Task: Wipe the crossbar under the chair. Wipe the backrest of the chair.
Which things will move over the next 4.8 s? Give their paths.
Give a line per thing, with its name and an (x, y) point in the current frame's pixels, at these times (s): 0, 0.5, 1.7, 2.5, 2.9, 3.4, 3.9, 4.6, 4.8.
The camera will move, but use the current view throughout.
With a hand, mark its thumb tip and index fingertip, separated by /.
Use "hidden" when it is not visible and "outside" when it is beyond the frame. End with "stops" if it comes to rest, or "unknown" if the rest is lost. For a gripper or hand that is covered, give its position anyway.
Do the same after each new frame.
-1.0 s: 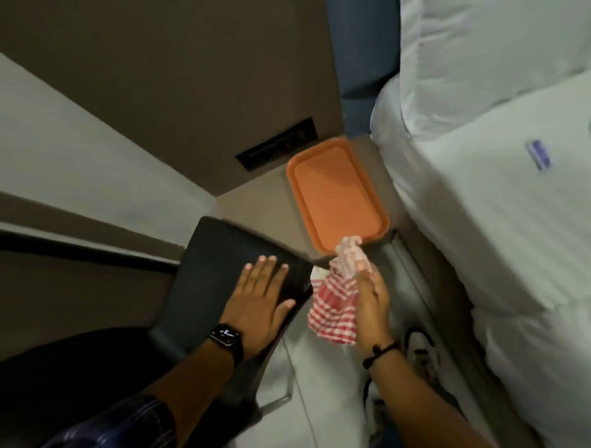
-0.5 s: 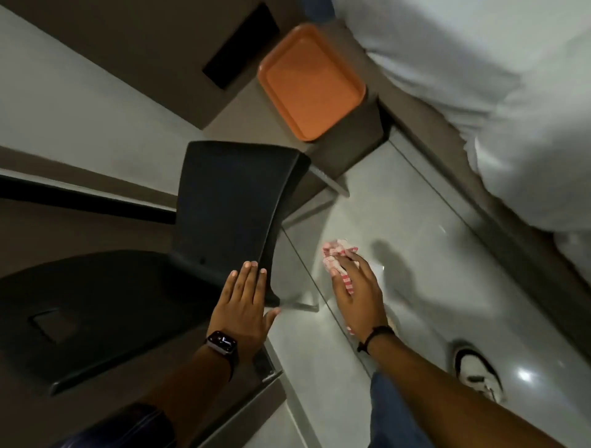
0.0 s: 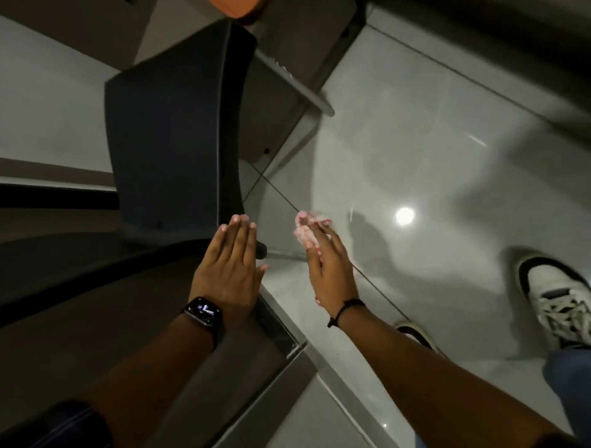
red and white checkered rag: (311, 231) (316, 255) (284, 249) (299, 243) (289, 248) (304, 247) (303, 243) (298, 103) (292, 27)
left hand: (266, 259)/(249, 219) (258, 263)/(248, 224) (265, 248)/(251, 212) (266, 238)/(258, 203) (265, 245)/(250, 210) (264, 253)/(251, 217) (258, 249)/(248, 211) (216, 54)/(196, 13) (242, 31)/outside
right hand: (307, 243)/(309, 220) (309, 245)/(303, 243) (261, 252)/(260, 232) (305, 237)/(291, 241) (286, 259)/(288, 244) (300, 245)/(288, 239) (292, 245)/(282, 238) (305, 109)/(295, 97) (287, 35)/(275, 25)

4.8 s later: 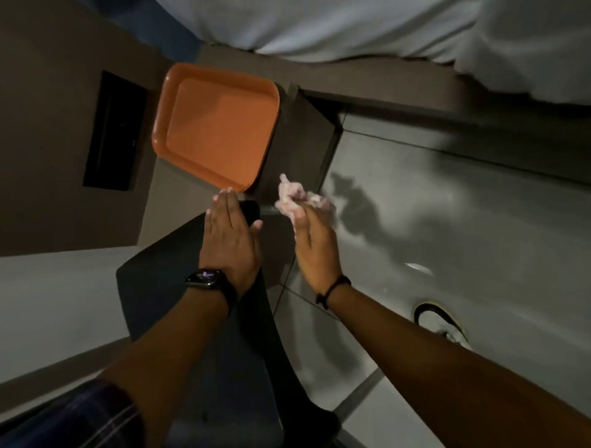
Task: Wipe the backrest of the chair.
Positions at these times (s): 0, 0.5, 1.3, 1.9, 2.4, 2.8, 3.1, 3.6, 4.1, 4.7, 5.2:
red and white checkered rag: (301, 200) (317, 212) (286, 204) (283, 205) (281, 203) (312, 206) (295, 207) (281, 203) (298, 204) (301, 210) (305, 206)
left hand: (253, 219)/(227, 192) (268, 234)/(242, 207) (268, 234)/(240, 206) (268, 234)/(239, 207) (266, 235)/(239, 208) stops
right hand: (299, 211)/(283, 201) (311, 213)/(303, 206) (270, 209)/(255, 199) (277, 216)/(266, 207) (274, 211)/(261, 203) (300, 203)/(293, 202) (293, 209)/(285, 211) (278, 207)/(263, 200) (299, 209)/(291, 204) (304, 202)/(299, 211) (303, 204)/(293, 206)

